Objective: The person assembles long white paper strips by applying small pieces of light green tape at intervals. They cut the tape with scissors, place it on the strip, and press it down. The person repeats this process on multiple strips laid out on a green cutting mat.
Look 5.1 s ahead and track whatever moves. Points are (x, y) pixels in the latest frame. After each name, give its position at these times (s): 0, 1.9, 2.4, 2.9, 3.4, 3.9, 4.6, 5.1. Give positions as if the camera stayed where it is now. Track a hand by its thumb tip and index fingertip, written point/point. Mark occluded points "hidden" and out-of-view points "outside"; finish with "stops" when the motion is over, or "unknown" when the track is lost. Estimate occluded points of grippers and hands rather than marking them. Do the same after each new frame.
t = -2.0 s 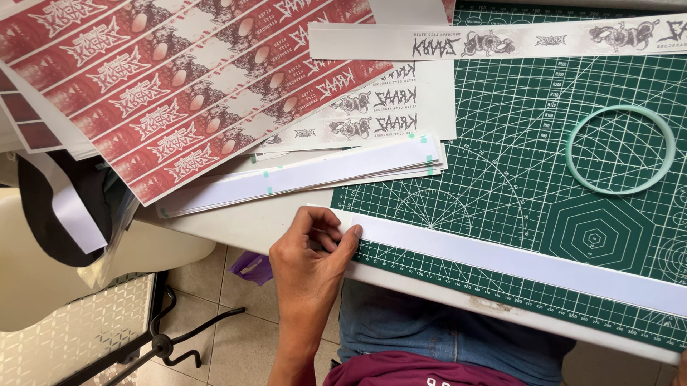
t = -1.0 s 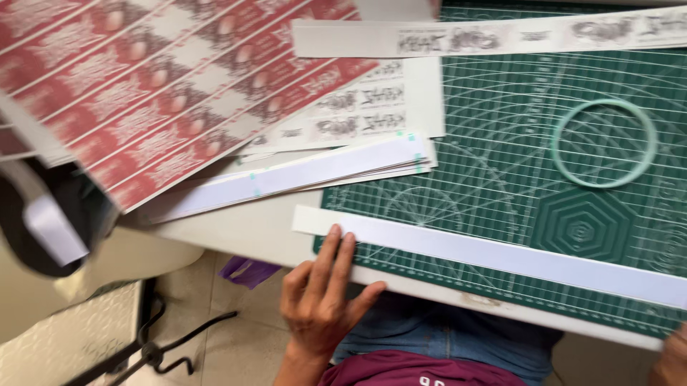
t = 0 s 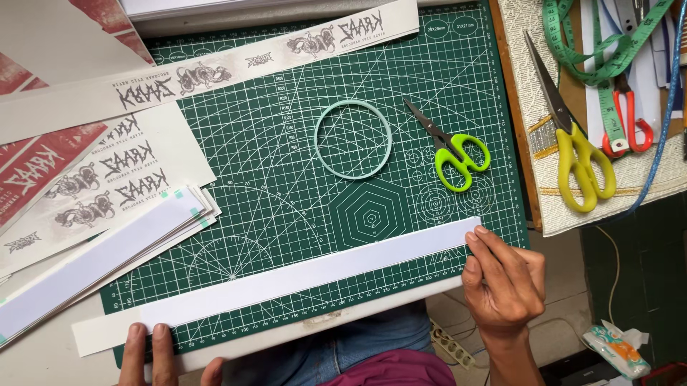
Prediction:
left hand: (214, 354)/(165, 323) (218, 344)/(158, 322) (219, 345)/(161, 321) (217, 344)/(160, 322) (215, 346)/(157, 326) (216, 358)/(161, 330) (204, 371)/(170, 325) (391, 353)/(350, 275)

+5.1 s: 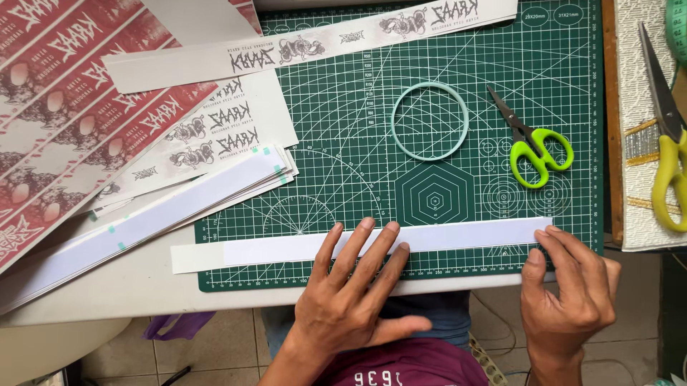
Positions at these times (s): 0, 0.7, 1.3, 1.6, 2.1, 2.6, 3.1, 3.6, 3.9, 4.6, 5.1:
light green tape roll: (430, 121) (430, 121) (430, 121) (430, 121) (430, 121) (430, 121) (430, 121) (434, 141) (430, 222) (434, 279) (427, 283)
left hand: (433, 327)/(403, 248) (428, 341)/(401, 247) (429, 338)/(399, 247) (433, 326)/(397, 251) (454, 341)/(399, 264) (467, 358)/(406, 273) (449, 238)/(441, 225) (462, 249)/(467, 232) outside/(454, 368) outside outside
right hand: (538, 248)/(540, 240) (538, 247)/(540, 239) (538, 249)/(539, 240) (538, 252)/(542, 242) (523, 274)/(541, 255) (556, 289)/(576, 267) (602, 304)/(622, 279) (606, 357)/(626, 332) outside outside outside

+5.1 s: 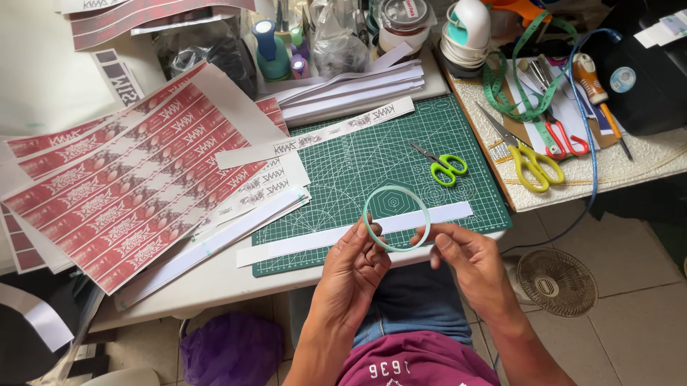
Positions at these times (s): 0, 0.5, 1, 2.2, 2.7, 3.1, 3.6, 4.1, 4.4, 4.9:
light green tape roll: (396, 219) (389, 213) (392, 214) (404, 300) (399, 311) (398, 321) (413, 355) (379, 317) (367, 313) (368, 322)
small lime-green scissors: (441, 163) (441, 163) (441, 163) (441, 163) (441, 163) (441, 163) (441, 163) (444, 160) (440, 178) (449, 290)
left hand: (361, 227)/(372, 219) (355, 227)/(365, 223) (357, 231)/(367, 226) (418, 321)/(403, 262) (425, 323)/(408, 266) (422, 321)/(410, 270) (427, 364)/(425, 301) (378, 319)/(380, 262) (359, 317)/(360, 257) (371, 321)/(365, 256)
right hand: (439, 237)/(422, 231) (432, 238)/(428, 217) (425, 241)/(429, 230) (416, 282)/(421, 273) (417, 281)/(419, 271) (416, 282)/(419, 272) (426, 306)/(414, 285) (437, 168)/(435, 144) (437, 186)/(424, 168) (448, 313)/(410, 277)

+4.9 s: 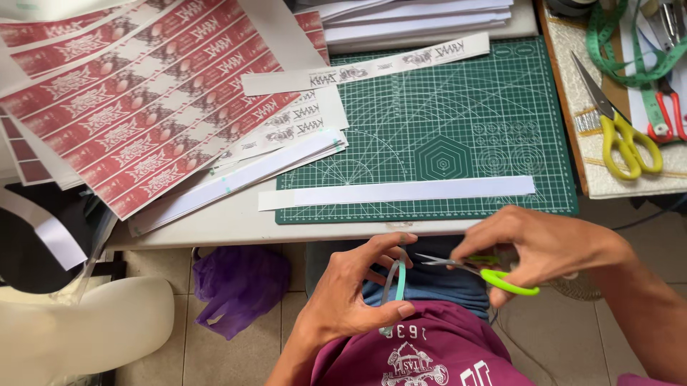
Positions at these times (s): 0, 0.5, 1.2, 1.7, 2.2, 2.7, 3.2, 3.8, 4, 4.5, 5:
light green tape roll: (394, 295) (403, 302) (403, 300) (409, 281) (411, 288) (410, 296) (409, 301) (408, 300) (410, 301) (409, 301) (405, 292)
small lime-green scissors: (481, 271) (476, 273) (471, 266) (454, 246) (448, 240) (446, 237) (458, 241) (476, 280) (476, 281) (471, 280) (486, 277)
left hand: (412, 311)/(412, 234) (422, 319)/(425, 243) (423, 317)/(420, 238) (434, 308)/(408, 226) (433, 315)/(415, 245) (431, 314)/(419, 249) (423, 332)/(414, 249) (420, 328)/(414, 248) (422, 328)/(415, 248) (422, 329)/(415, 250) (422, 320)/(404, 233)
right hand: (499, 313)/(454, 261) (491, 315)/(448, 266) (483, 301)/(450, 260) (431, 268)/(428, 237) (424, 257)/(425, 227) (422, 257)/(421, 225) (438, 272)/(430, 229) (482, 324)/(444, 277) (480, 325)/(442, 277) (474, 319)/(440, 277) (492, 321)/(451, 274)

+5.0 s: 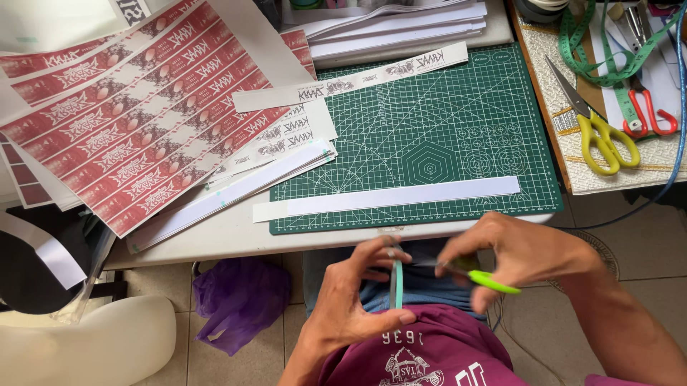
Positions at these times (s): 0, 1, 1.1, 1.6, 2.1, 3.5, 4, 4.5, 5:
light green tape roll: (396, 292) (403, 279) (404, 283) (410, 295) (409, 303) (398, 314) (397, 301) (403, 298) (403, 294)
small lime-green scissors: (472, 272) (428, 244) (429, 238) (428, 233) (427, 235) (455, 281) (478, 265) (426, 248) (429, 238)
left hand: (414, 318)/(393, 235) (428, 314)/(395, 230) (429, 318)/(393, 230) (429, 329)/(391, 230) (428, 332)/(388, 231) (413, 346)/(377, 239) (420, 331)/(368, 234) (428, 330)/(382, 239) (424, 332)/(376, 245)
right hand: (482, 316)/(441, 272) (410, 261)/(413, 228) (411, 256)/(416, 219) (419, 252)/(417, 207) (415, 256)/(414, 207) (458, 323)/(427, 280) (460, 302)/(437, 263) (406, 271)/(397, 202) (407, 261)/(407, 191)

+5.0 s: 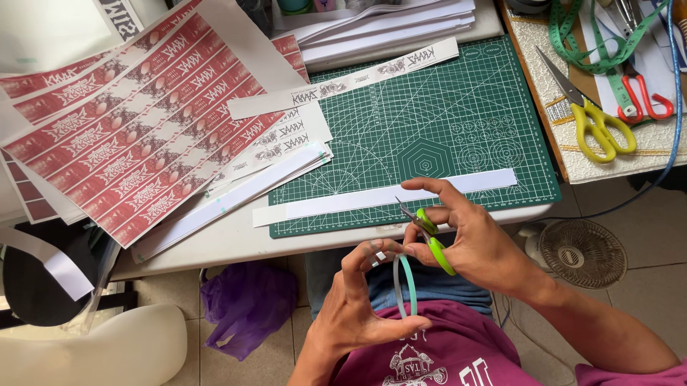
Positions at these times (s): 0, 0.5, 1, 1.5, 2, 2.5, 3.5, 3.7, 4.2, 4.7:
light green tape roll: (405, 288) (403, 296) (398, 299) (400, 302) (401, 304) (393, 286) (394, 277) (394, 274) (396, 266) (399, 278)
small lime-green scissors: (427, 232) (428, 230) (455, 244) (461, 275) (459, 274) (474, 254) (423, 238) (424, 236) (429, 232) (429, 233)
left hand: (428, 325)/(375, 241) (426, 320)/(379, 242) (419, 329)/(368, 244) (419, 334)/(370, 245) (421, 335)/(371, 247) (418, 319)/(358, 244) (417, 299)/(366, 227) (417, 294)/(371, 225) (419, 288)/(361, 220) (419, 298)/(362, 227)
right hand: (407, 255)/(404, 186) (407, 251)/(405, 180) (436, 278)/(414, 236) (465, 317)/(428, 270) (464, 314)/(427, 273) (454, 292)/(428, 258) (409, 260)/(399, 188) (411, 260)/(401, 190) (415, 255)/(408, 184) (412, 256)/(400, 180)

